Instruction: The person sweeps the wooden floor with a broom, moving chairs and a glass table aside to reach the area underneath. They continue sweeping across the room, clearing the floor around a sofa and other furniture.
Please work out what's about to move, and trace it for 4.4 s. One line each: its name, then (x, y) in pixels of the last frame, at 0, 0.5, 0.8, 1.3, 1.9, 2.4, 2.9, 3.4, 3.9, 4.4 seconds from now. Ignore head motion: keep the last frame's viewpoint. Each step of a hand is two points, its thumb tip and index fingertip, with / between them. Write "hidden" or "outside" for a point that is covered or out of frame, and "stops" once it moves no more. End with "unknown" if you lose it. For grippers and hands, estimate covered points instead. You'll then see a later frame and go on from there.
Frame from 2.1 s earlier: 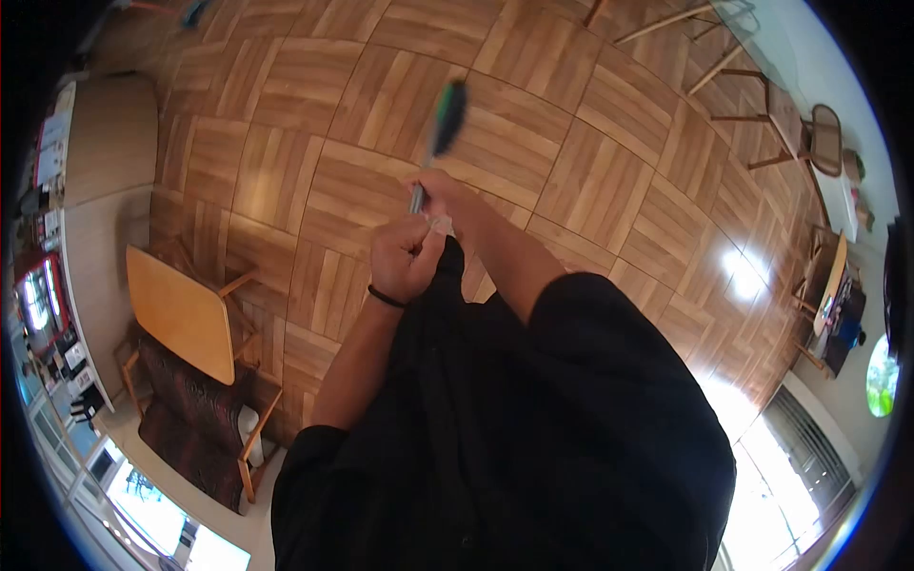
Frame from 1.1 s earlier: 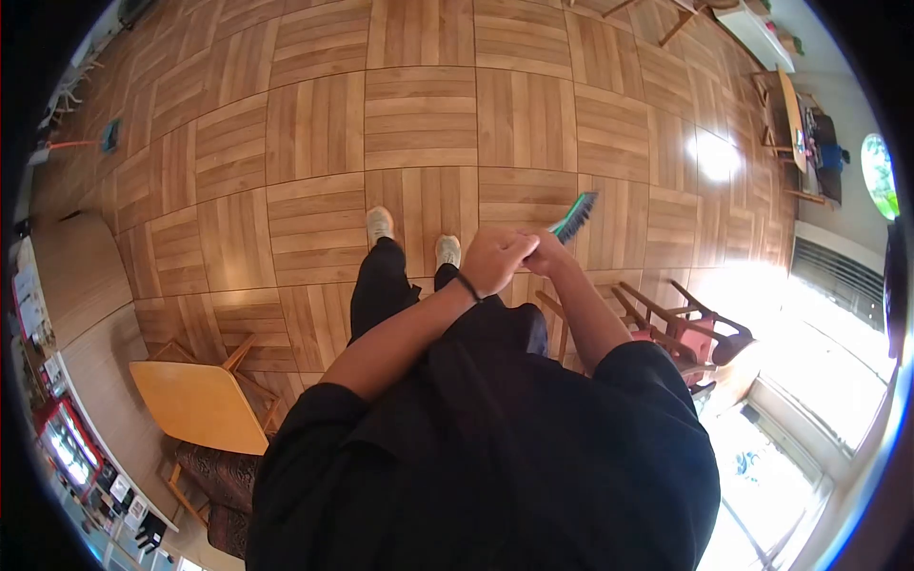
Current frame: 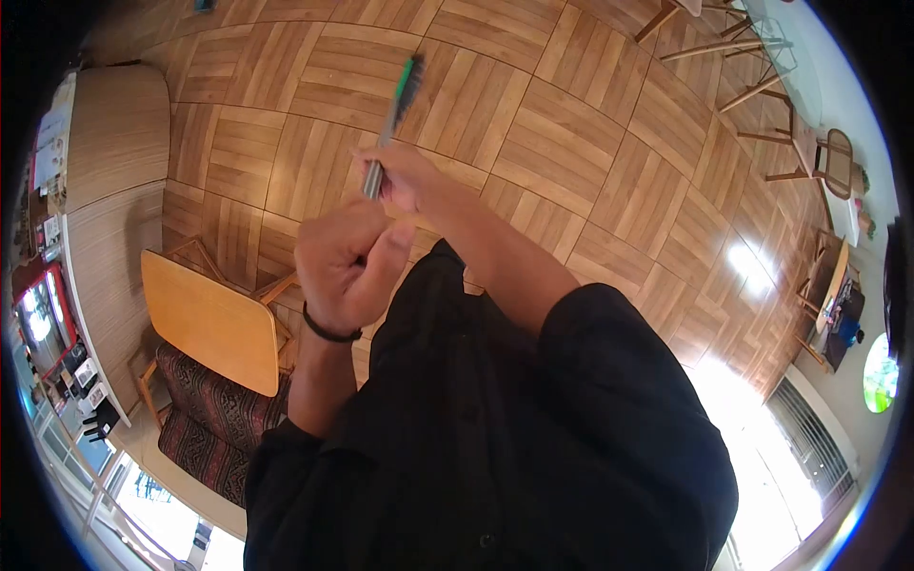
green-headed broom with metal handle: (387, 134) (612, 350) (632, 386) (436, 242) (280, 290) (523, 440) (477, 403) (237, 270) (321, 414) (465, 468)
left hand: (403, 220)/(369, 261) (600, 387)/(575, 399) (626, 400)/(607, 406) (368, 300)/(357, 314) (267, 446)/(255, 429) (498, 485)/(486, 477) (448, 432)/(437, 426) (246, 366)/(231, 363) (288, 488)/(276, 472) (440, 495)/(428, 488)
right hand: (357, 150)/(367, 161) (567, 318)/(567, 328) (600, 350)/(599, 356) (393, 234)/(398, 237) (280, 267)/(289, 273) (506, 413)/(504, 417) (444, 376)/(444, 378) (250, 250)/(258, 257) (310, 373)/(314, 382) (453, 438)/(449, 439)

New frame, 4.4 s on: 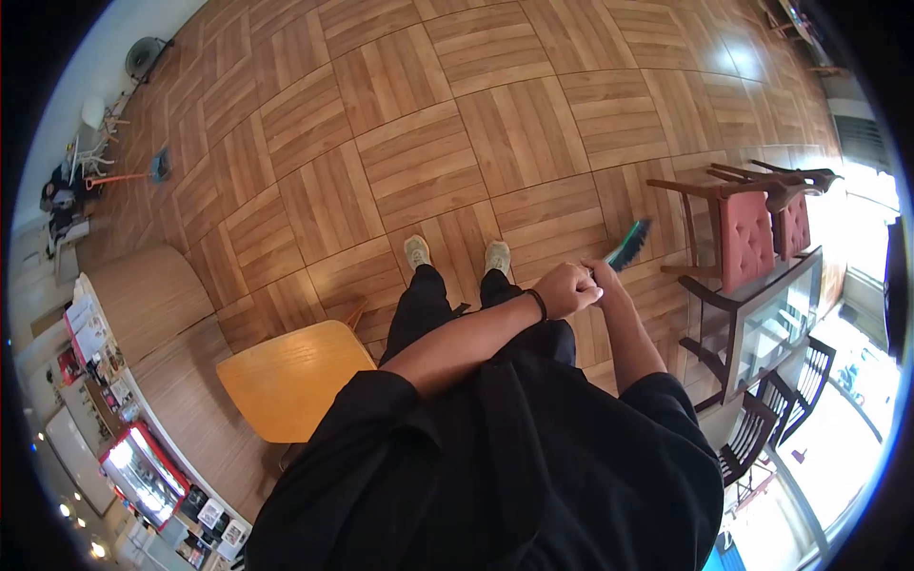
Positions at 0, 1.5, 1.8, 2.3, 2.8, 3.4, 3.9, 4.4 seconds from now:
green-headed broom with metal handle: (608, 261) (470, 353) (570, 371) (346, 338) (221, 380) (504, 403) (517, 410) (366, 489)
left hand: (597, 293)/(576, 297) (436, 427)/(421, 427) (535, 409)/(517, 411) (323, 393)/(319, 402) (246, 445)/(245, 450) (474, 457)/(460, 456) (497, 450)/(485, 452) (448, 533)/(441, 534)
right hand: (576, 261)/(573, 265) (438, 339)/(442, 346) (539, 350)/(540, 354) (341, 341)/(348, 343) (242, 374)/(250, 378) (489, 382)/(486, 384) (479, 409)/(483, 407) (379, 461)/(387, 461)

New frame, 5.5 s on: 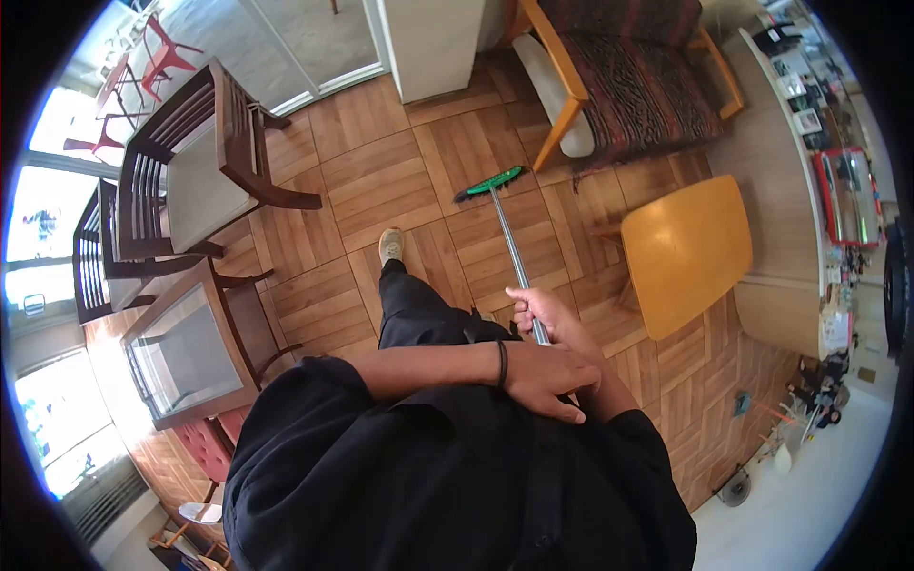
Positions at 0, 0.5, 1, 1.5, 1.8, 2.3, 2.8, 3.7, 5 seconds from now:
green-headed broom with metal handle: (513, 254) (401, 125) (489, 274) (606, 435) (563, 397) (319, 291) (380, 329) (603, 457) (646, 399)
left hand: (578, 414)/(586, 390) (292, 185)/(287, 190) (348, 228)/(340, 228) (425, 289)/(417, 281) (427, 301)/(419, 290) (268, 343)/(266, 343) (292, 378)/(292, 381) (435, 372)/(424, 362) (636, 320)/(629, 322)
right hand: (509, 288)/(522, 296) (414, 147)/(413, 163) (516, 350)/(517, 365) (588, 467)/(585, 473) (555, 458)/(551, 468) (356, 334)/(370, 340) (428, 384)/(439, 390) (603, 484)/(600, 492) (646, 448)/(640, 458)

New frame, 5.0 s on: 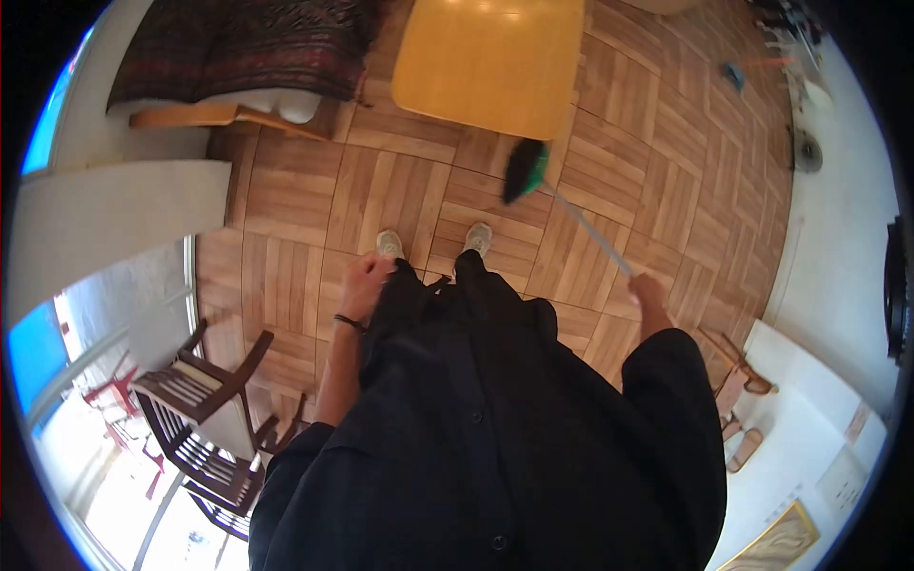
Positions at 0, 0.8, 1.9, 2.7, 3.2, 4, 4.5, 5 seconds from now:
green-headed broom with metal handle: (583, 224) (499, 235) (625, 245) (378, 156) (335, 53) outside outside outside
left hand: (391, 264)/(391, 271) outside (445, 277)/(445, 275) (296, 222)/(298, 240) (206, 139)/(212, 148) (214, 138)/(221, 152) (224, 102)/(228, 118) (203, 121)/(210, 136)
right hand: (630, 274)/(637, 285) (557, 269)/(575, 285) (639, 274)/(648, 282) (434, 195)/(454, 213) (360, 81)/(359, 99) outside outside outside

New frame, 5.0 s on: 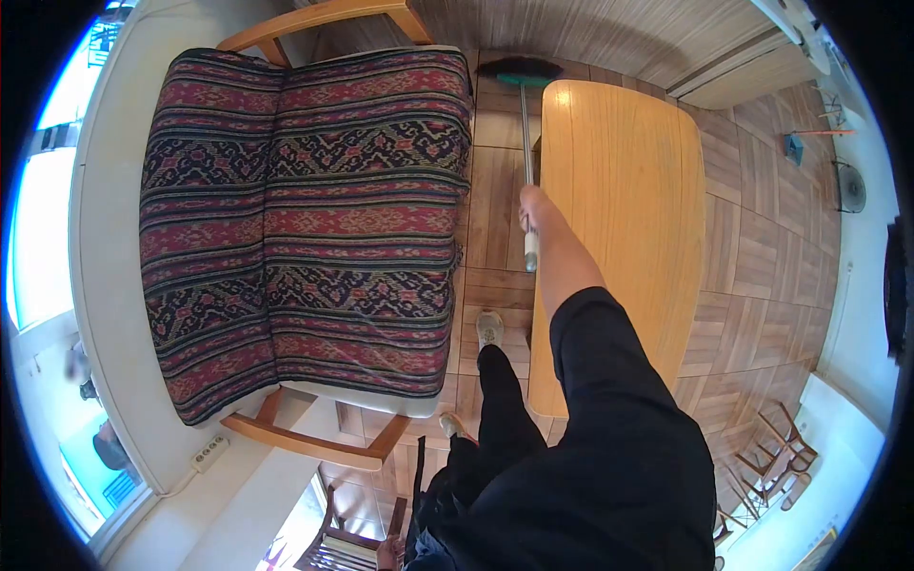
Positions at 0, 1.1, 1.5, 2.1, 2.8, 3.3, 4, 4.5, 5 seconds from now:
green-headed broom with metal handle: (527, 164) (493, 437) (510, 499) (557, 501) (659, 545) (619, 546) (769, 459) (784, 431) (777, 388)
left hand: (388, 532)/(395, 530) (369, 549)/(371, 546) (380, 523)/(383, 520) (430, 558)/(432, 554) (463, 552)/(462, 547) (482, 551)/(480, 546) (577, 555)/(569, 552) (665, 475)/(659, 472) (675, 489)/(664, 489)
right hand: (526, 187)/(521, 202) (494, 468)/(496, 478) (524, 538)/(526, 538) (578, 530)/(580, 529) (659, 561)/(662, 560) (642, 554)/(650, 552) (771, 470)/(771, 469) (785, 445)/(785, 448) (783, 401)/(778, 403)

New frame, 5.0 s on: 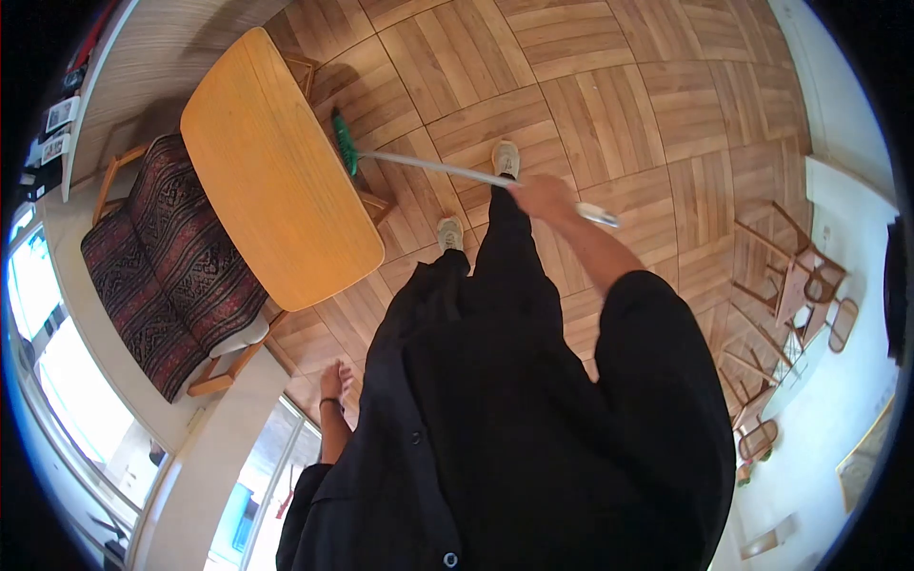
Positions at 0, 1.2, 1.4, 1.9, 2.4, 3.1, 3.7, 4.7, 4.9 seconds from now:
green-headed broom with metal handle: (464, 173) (404, 70) (379, 81) outside outside outside hidden (389, 54) (379, 166)
left hand: (344, 364)/(345, 364) (387, 312)/(389, 310) (369, 312)/(371, 308) (233, 187)/(248, 190) (266, 156)/(279, 161) (227, 100)/(237, 107) (204, 34)/(210, 42) outside outside
right hand: (512, 187)/(530, 193) (443, 64)/(466, 65) (404, 69)/(427, 70) outside outside outside unknown

